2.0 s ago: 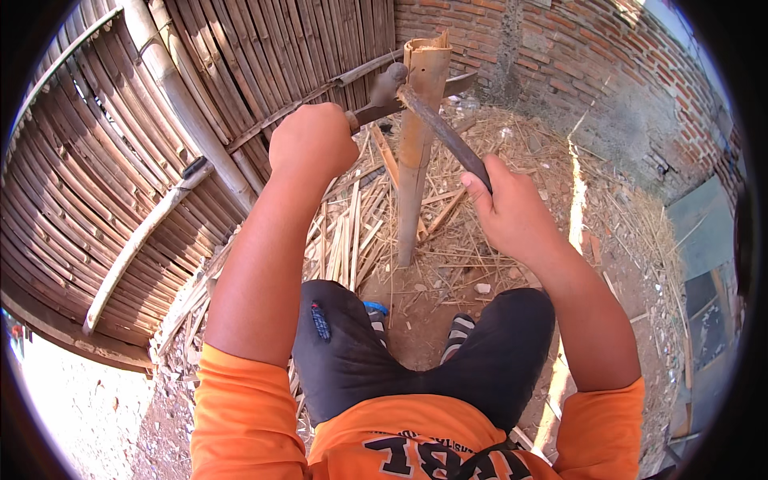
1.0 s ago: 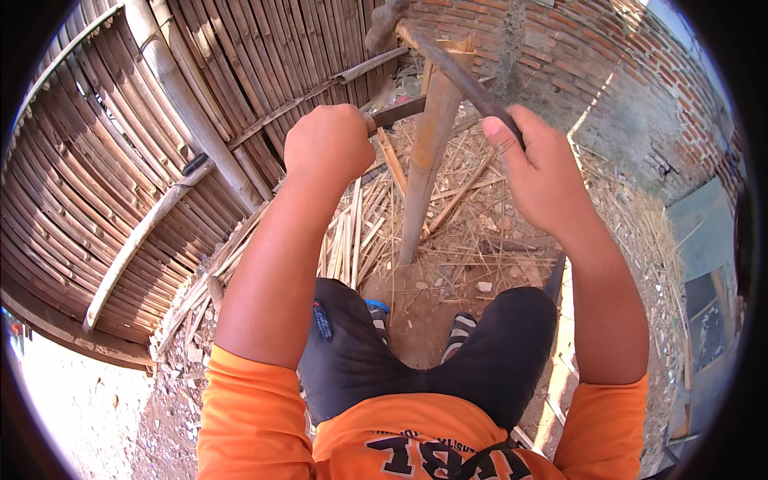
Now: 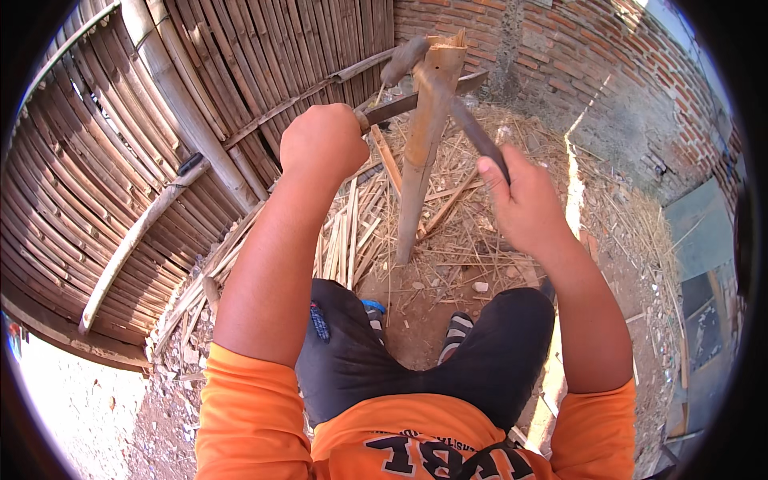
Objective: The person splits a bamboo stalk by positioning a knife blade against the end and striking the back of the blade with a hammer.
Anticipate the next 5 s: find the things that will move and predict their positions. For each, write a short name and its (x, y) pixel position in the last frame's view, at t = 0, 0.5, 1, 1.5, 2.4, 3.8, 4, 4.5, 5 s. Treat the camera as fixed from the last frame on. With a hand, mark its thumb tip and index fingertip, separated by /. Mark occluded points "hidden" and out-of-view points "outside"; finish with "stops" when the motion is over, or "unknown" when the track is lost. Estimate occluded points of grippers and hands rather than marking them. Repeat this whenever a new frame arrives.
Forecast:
wooden-handled hammer: (456, 110) (437, 122) (461, 102) (518, 89) (547, 35) (518, 62) (516, 47) (552, 33) (560, 33)
long knife with wooden handle: (394, 108) (384, 112) (381, 110) (388, 104) (381, 105) (378, 111) (386, 113) (381, 108) (369, 109)
thick bamboo stalk: (421, 146) (418, 149) (413, 142) (417, 142) (412, 142) (410, 144) (417, 145) (413, 142) (404, 144)
left hand: (346, 145)/(347, 138) (344, 148)/(346, 138) (336, 150)/(337, 140) (346, 144)/(337, 137) (342, 147)/(330, 136) (335, 148)/(328, 140) (340, 147)/(332, 140) (337, 142)/(327, 136) (329, 148)/(316, 139)
right hand: (489, 151)/(503, 164) (474, 162)/(493, 176) (510, 157)/(525, 168) (544, 123)/(553, 143) (553, 70)/(564, 96) (535, 93)/(545, 120) (543, 87)/(553, 117) (562, 79)/(567, 109) (552, 83)/(557, 115)

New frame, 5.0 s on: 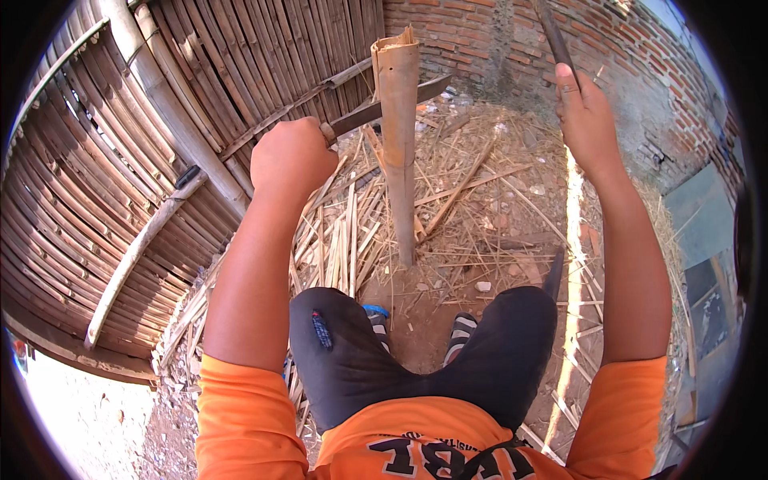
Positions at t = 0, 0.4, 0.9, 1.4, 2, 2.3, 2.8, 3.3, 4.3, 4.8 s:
wooden-handled hammer: (551, 29) (540, 29) (545, 148) (545, 190) (547, 197) (553, 172) (520, 122) (508, 113) (554, 41) (543, 51)
long knife with wooden handle: (362, 115) (364, 115) (346, 112) (325, 112) (361, 118) (390, 121) (393, 118) (386, 111) (383, 115) (374, 117)
thick bamboo stalk: (398, 149) (400, 148) (389, 142) (377, 148) (411, 149) (431, 154) (430, 150) (420, 144) (417, 145) (410, 146)
left hand: (323, 157)/(311, 148) (322, 155)/(310, 145) (305, 149)/(293, 138) (299, 145)/(282, 133) (331, 141)/(311, 134) (352, 145)/(331, 139) (350, 143)/(327, 136) (342, 138)/(330, 132) (336, 143)/(328, 135) (329, 144)/(319, 138)
right hand: (546, 80)/(552, 112) (543, 85)/(549, 117) (539, 170)/(522, 176) (531, 197)/(527, 210) (533, 201)/(529, 210) (546, 193)/(537, 204) (550, 140)/(554, 157) (525, 132)/(540, 150) (552, 76)/(556, 105) (537, 87)/(541, 111)

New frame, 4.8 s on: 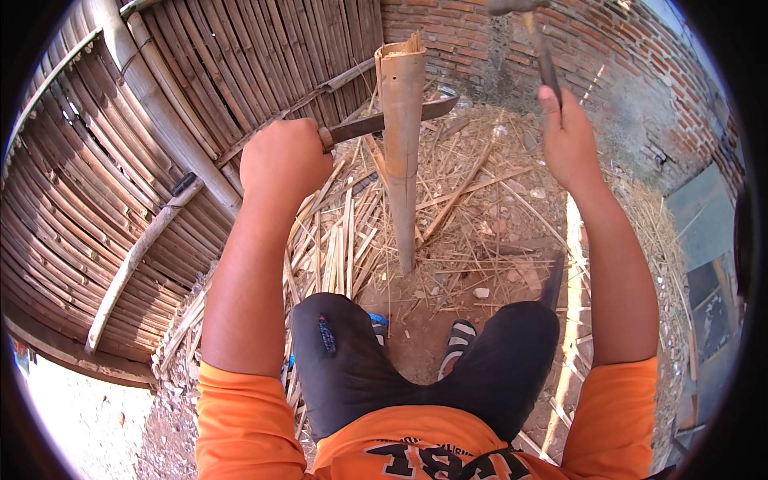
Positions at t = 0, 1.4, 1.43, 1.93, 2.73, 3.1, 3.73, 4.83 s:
wooden-handled hammer: (541, 53) (491, 75) (507, 62) (554, 53) (513, 64) (514, 56) (465, 113) (451, 136)
long knife with wooden handle: (364, 126) (362, 134) (360, 132) (353, 130) (338, 130) (330, 135) (336, 133) (340, 135)
thick bamboo stalk: (401, 156) (397, 160) (397, 161) (389, 160) (380, 156) stops
left hand: (317, 156)/(307, 149) (312, 158)/(308, 152) (311, 159)/(306, 154) (304, 159)/(297, 152) (293, 155)/(285, 153) (287, 158)/(278, 156) (288, 157)/(283, 152) (290, 157)/(295, 150)
right hand: (535, 92)/(539, 116) (511, 112)/(523, 136) (521, 102)/(529, 128) (528, 106)/(530, 131) (511, 108)/(512, 133) (512, 96)/(516, 124) (485, 125)/(500, 146) (474, 146)/(484, 164)

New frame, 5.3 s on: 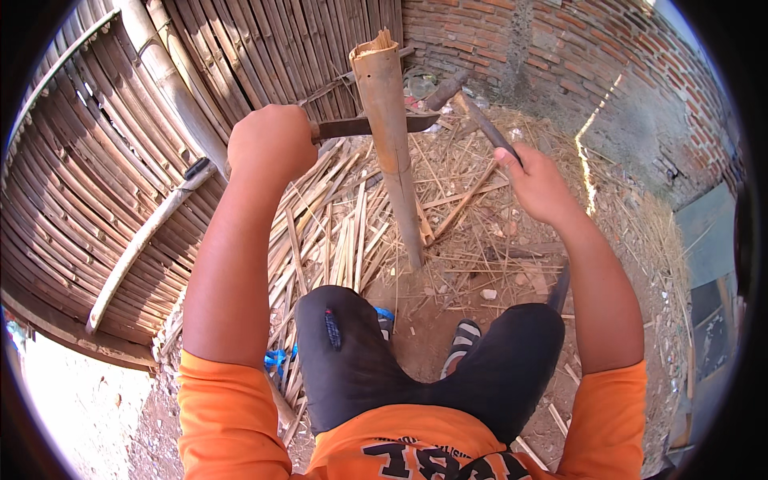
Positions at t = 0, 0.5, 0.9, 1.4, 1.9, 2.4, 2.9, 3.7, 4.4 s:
wooden-handled hammer: (482, 122) (509, 95) (472, 174) (521, 214) (530, 170) (478, 116) (507, 97) (507, 78) (470, 114)
long knife with wooden handle: (352, 126) (344, 131) (357, 123) (396, 112) (402, 123) (405, 128) (394, 121) (391, 126) (390, 130)
thick bamboo stalk: (394, 154) (387, 157) (397, 149) (432, 148) (436, 158) (435, 163) (424, 155) (417, 158) (418, 163)
left hand: (300, 144)/(301, 137) (292, 150)/(294, 144) (311, 139)/(306, 134) (348, 138)/(325, 122) (350, 153)/(322, 132) (353, 155)/(326, 134) (341, 148)/(316, 132) (344, 154)/(317, 138) (345, 156)/(319, 139)
right hand: (497, 147)/(511, 165) (511, 130)/(515, 149) (482, 200)/(486, 214) (514, 238)/(510, 246) (537, 227)/(525, 212) (499, 176)/(494, 167) (500, 178)/(493, 169) (505, 149)/(505, 167) (487, 175)/(490, 193)

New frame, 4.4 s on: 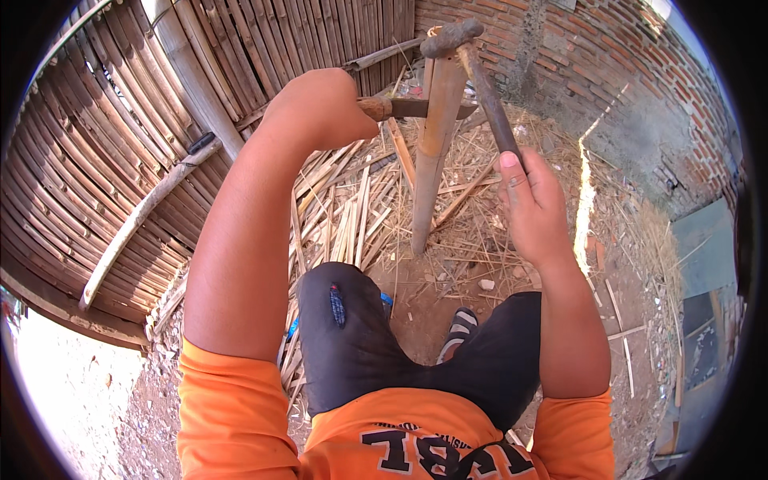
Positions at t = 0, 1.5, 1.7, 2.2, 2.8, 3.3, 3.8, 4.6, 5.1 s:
wooden-handled hammer: (487, 98) (461, 109) (511, 75) (436, 141) (467, 78) (497, 62) (443, 122) (443, 111) (430, 135)
long knife with wooden handle: (408, 108) (394, 111) (396, 109) (376, 109) (377, 113) (377, 115) (385, 116) (375, 121) (377, 122)
thick bamboo stalk: (433, 142) (424, 140) (425, 140) (419, 146) (411, 144) (411, 144) (416, 146) (409, 148) (411, 150)
left hand: (362, 129)/(335, 113) (351, 137)/(324, 123) (353, 136)/(326, 123) (345, 135)/(320, 126) (335, 141)/(310, 130) (340, 145)/(313, 136) (344, 145)/(319, 139) (338, 155)/(318, 146) (341, 154)/(324, 146)
right hand: (501, 156)/(501, 175) (497, 148)/(506, 171) (505, 141)/(506, 165) (474, 181)/(486, 187) (493, 126)/(501, 141) (492, 120)/(495, 143) (466, 164)/(477, 177) (461, 157)/(470, 170) (457, 174)/(476, 186)

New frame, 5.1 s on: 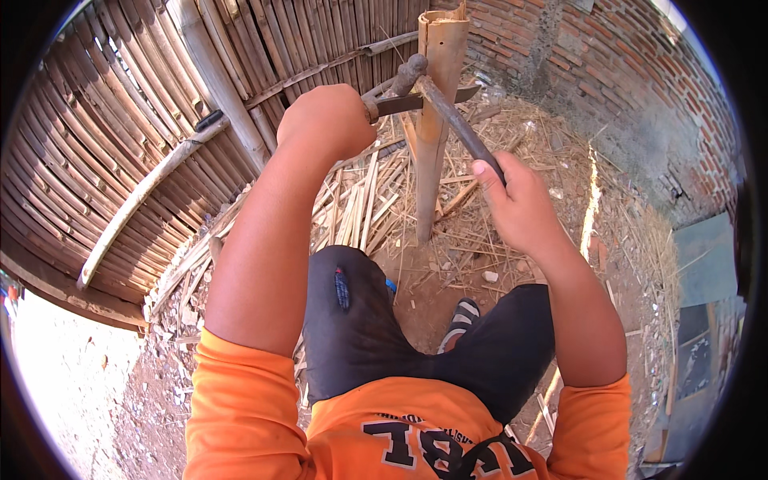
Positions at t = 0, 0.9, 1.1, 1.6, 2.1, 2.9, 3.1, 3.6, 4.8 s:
wooden-handled hammer: (454, 120) (462, 91) (516, 70) (442, 127) (449, 126) (525, 169) (524, 182) (542, 129) (492, 120)
long knife with wooden handle: (398, 104) (397, 105) (396, 105) (395, 108) (393, 107) (400, 101) (407, 95) (439, 90) (454, 108)
thick bamboo stalk: (431, 134) (429, 133) (428, 131) (428, 138) (426, 133) (434, 123) (443, 119) (470, 119) (478, 137)
left hand: (361, 134)/(343, 125) (357, 133)/(342, 127) (356, 134)/(342, 128) (353, 136)/(344, 130) (356, 133)/(347, 127) (364, 135)/(348, 121) (370, 124)/(351, 109) (397, 108)/(392, 99) (413, 118)/(404, 112)
right hand: (479, 160)/(494, 175) (492, 140)/(498, 159) (497, 129)/(499, 148) (473, 159)/(484, 175) (480, 167)/(487, 185) (541, 211)/(515, 207) (529, 219)/(507, 211) (537, 193)/(531, 173) (481, 188)/(496, 180)

